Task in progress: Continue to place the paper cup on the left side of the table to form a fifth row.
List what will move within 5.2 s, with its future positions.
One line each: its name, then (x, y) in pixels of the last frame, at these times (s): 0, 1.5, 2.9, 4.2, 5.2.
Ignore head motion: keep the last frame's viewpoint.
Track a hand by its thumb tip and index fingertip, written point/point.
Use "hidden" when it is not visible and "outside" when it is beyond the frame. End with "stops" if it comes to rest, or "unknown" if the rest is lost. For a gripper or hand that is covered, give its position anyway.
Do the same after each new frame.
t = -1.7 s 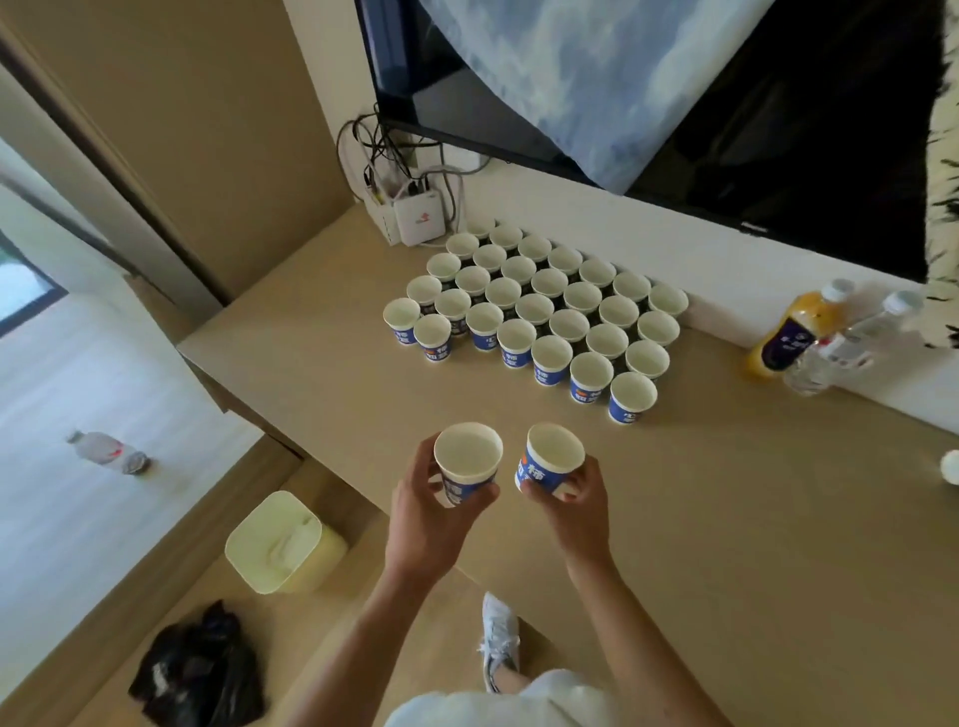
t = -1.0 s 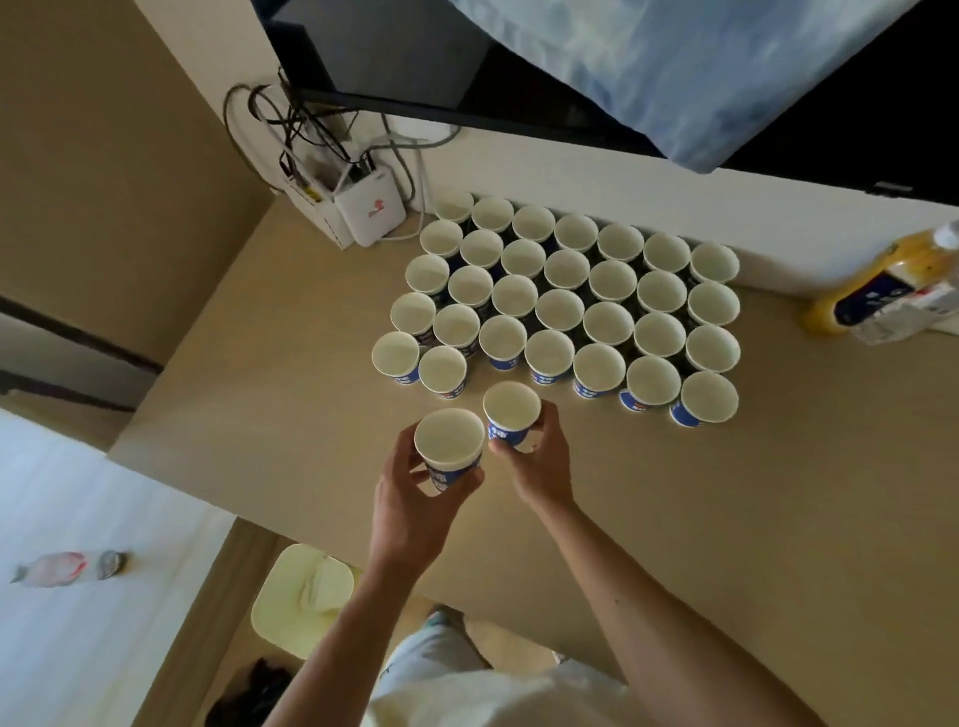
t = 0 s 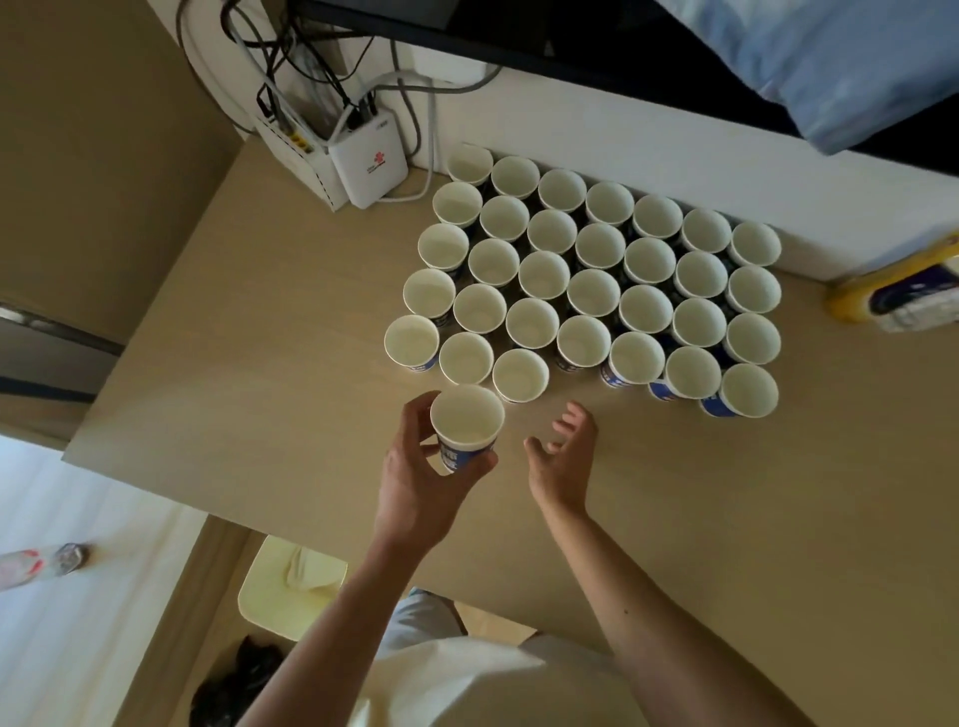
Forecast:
blue and white paper cup: (466, 426) (576, 394) stops
left hand: (494, 454)/(451, 397) (508, 472)/(489, 422) outside outside outside
right hand: (529, 439)/(565, 406) (557, 419)/(585, 385) outside outside outside

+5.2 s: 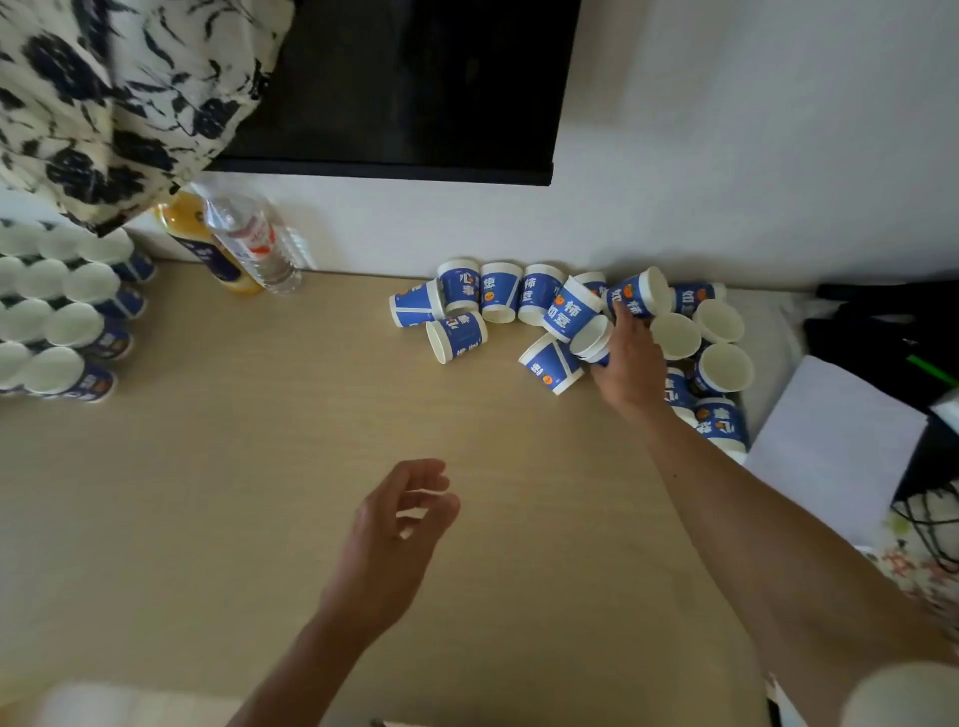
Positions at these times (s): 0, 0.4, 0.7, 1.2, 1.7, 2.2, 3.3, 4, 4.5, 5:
blue and white paper cup: (595, 339) (611, 349) (516, 435) outside outside outside outside outside stops
blue and white paper cup: (602, 352) (617, 370) (501, 484) outside outside outside outside outside outside outside
left hand: (449, 497)/(446, 473) (491, 520)/(480, 490) (490, 562)/(443, 472) outside/(37, 651) outside outside outside outside outside outside
right hand: (588, 362)/(621, 304) (589, 377)/(643, 330) (485, 480)/(524, 404) outside/(57, 617) outside outside outside outside outside outside

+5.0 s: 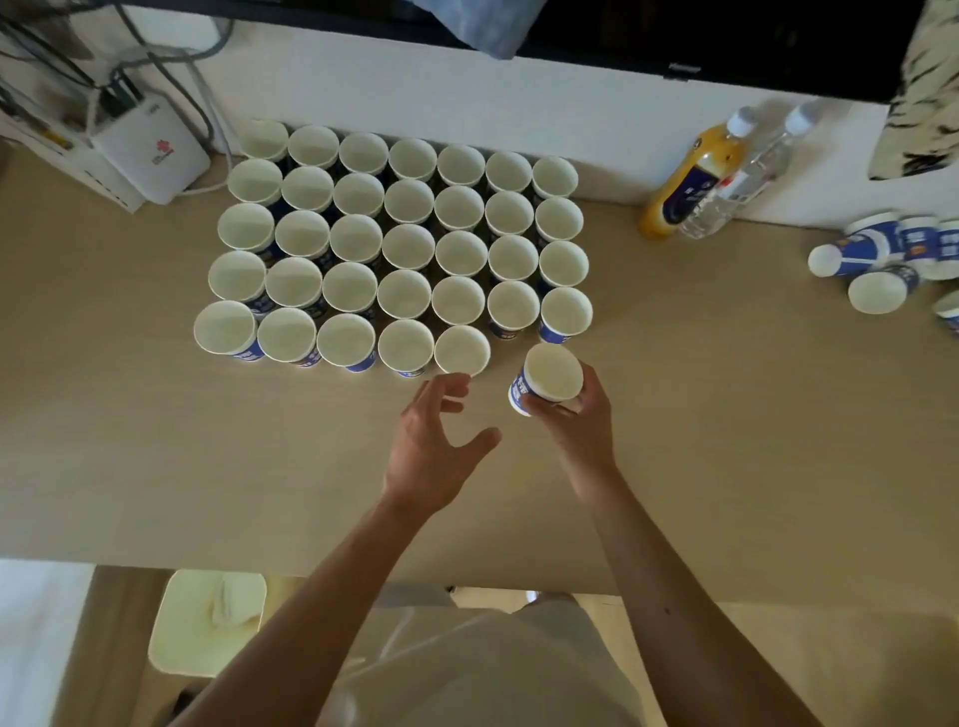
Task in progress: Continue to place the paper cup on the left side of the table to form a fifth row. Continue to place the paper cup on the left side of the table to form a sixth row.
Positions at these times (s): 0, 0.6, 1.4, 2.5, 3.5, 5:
blue and white paper cup: (545, 379) (520, 362) stops
left hand: (498, 434)/(468, 385) (465, 423)/(442, 389) (560, 439)/(542, 404) outside outside outside
right hand: (522, 397)/(552, 362) (502, 384)/(527, 353) (591, 425)/(634, 397) outside outside outside

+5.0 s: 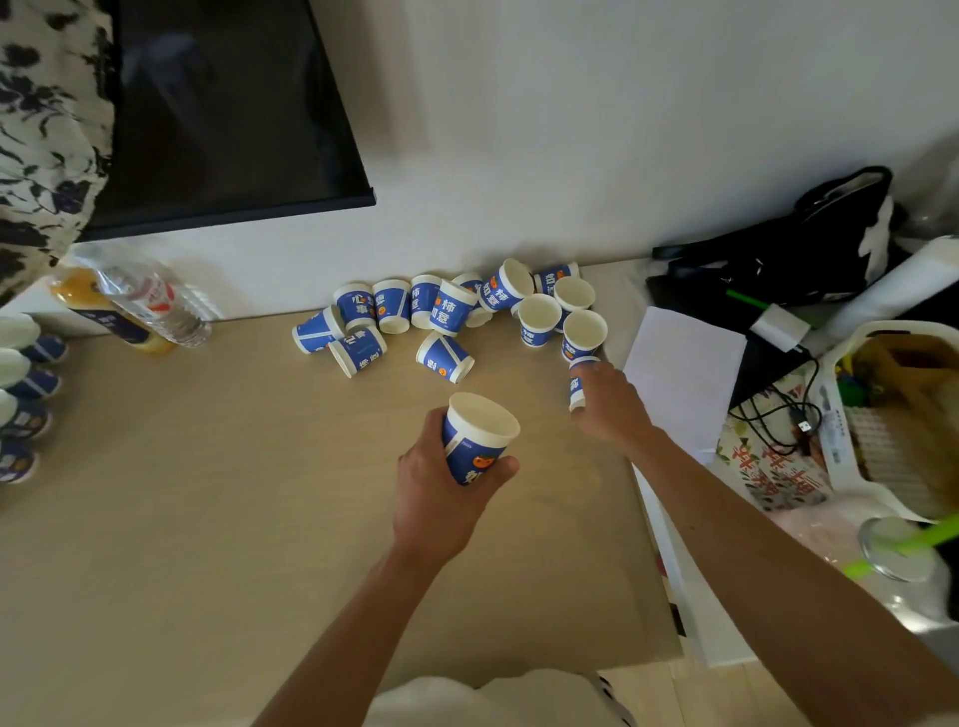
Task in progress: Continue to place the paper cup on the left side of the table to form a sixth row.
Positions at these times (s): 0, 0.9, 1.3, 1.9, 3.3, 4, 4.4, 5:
blue and white paper cup: (475, 436) (396, 472) (324, 490) (40, 650) outside outside outside outside
blue and white paper cup: (584, 384) (525, 451) (437, 451) (100, 639) outside outside outside outside
left hand: (512, 463)/(472, 422) (419, 489)/(383, 463) (338, 531)/(281, 495) outside outside outside outside outside
right hand: (578, 410)/(577, 381) (529, 471)/(510, 431) (423, 485)/(434, 437) outside/(98, 604) outside outside outside/(36, 522) outside

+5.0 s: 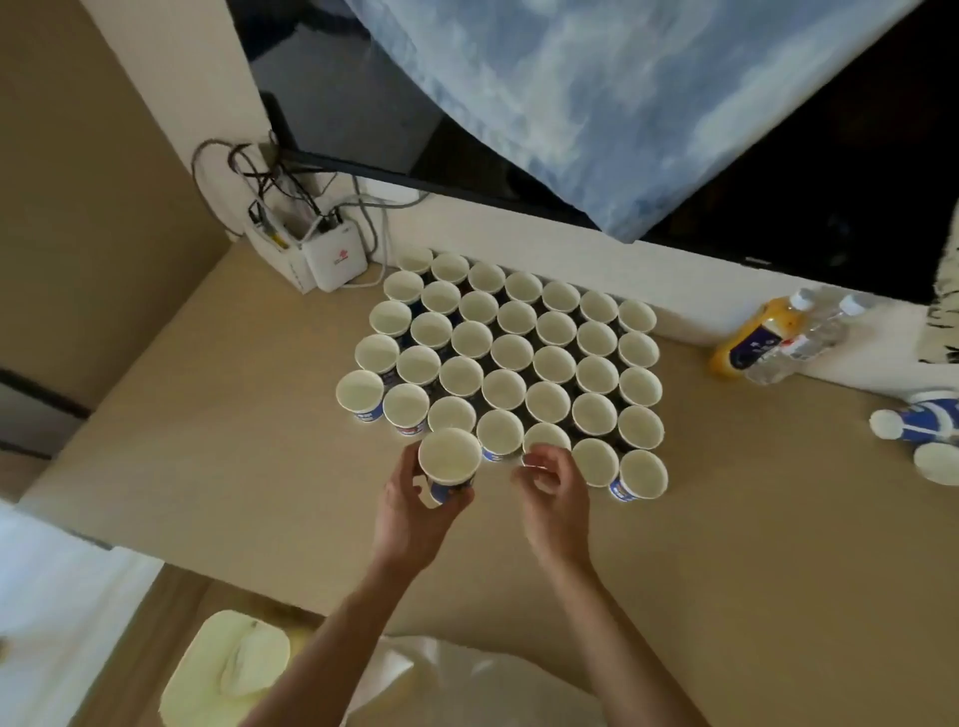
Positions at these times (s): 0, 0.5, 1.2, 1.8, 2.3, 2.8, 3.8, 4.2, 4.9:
blue and white paper cup: (448, 462) (338, 445) (354, 441) stops
left hand: (471, 489)/(443, 449) (360, 466)/(332, 432) (366, 468)/(348, 431) (348, 486)/(306, 439) (473, 481)/(454, 435) outside/(876, 690) outside outside outside
right hand: (516, 472)/(529, 452) (411, 461)/(423, 437) (410, 468)/(424, 446) (436, 483)/(452, 462) (544, 502)/(572, 489) outside outside outside outside

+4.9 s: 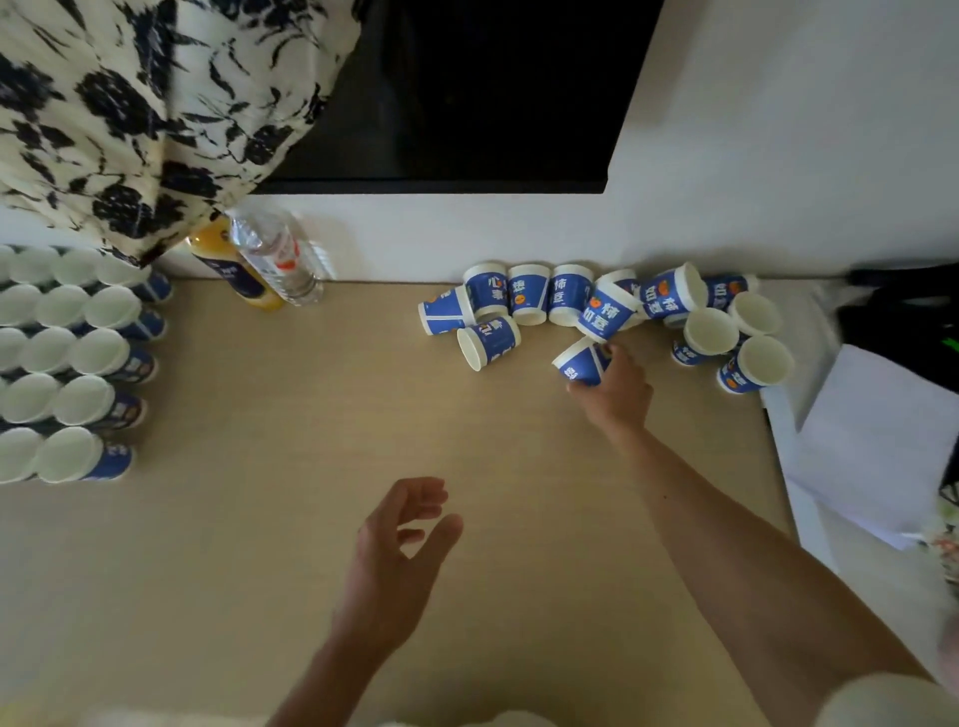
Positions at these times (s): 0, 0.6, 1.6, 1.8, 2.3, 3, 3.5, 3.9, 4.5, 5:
blue and white paper cup: (583, 363) (557, 447) (459, 495) (436, 510) (253, 596) outside outside outside outside outside
blue and white paper cup: (607, 312) (607, 312) (545, 394) (555, 421) (433, 492) (4, 716) outside outside outside outside
left hand: (453, 520)/(445, 493) (554, 499)/(514, 443) (498, 526)/(456, 479) (478, 541)/(436, 491) (304, 619)/(239, 584) outside outside outside outside outside
right hand: (570, 382)/(606, 351) (541, 480)/(583, 421) (575, 404)/(525, 388) (574, 427)/(534, 408) (401, 546)/(427, 483) outside outside outside outside outside

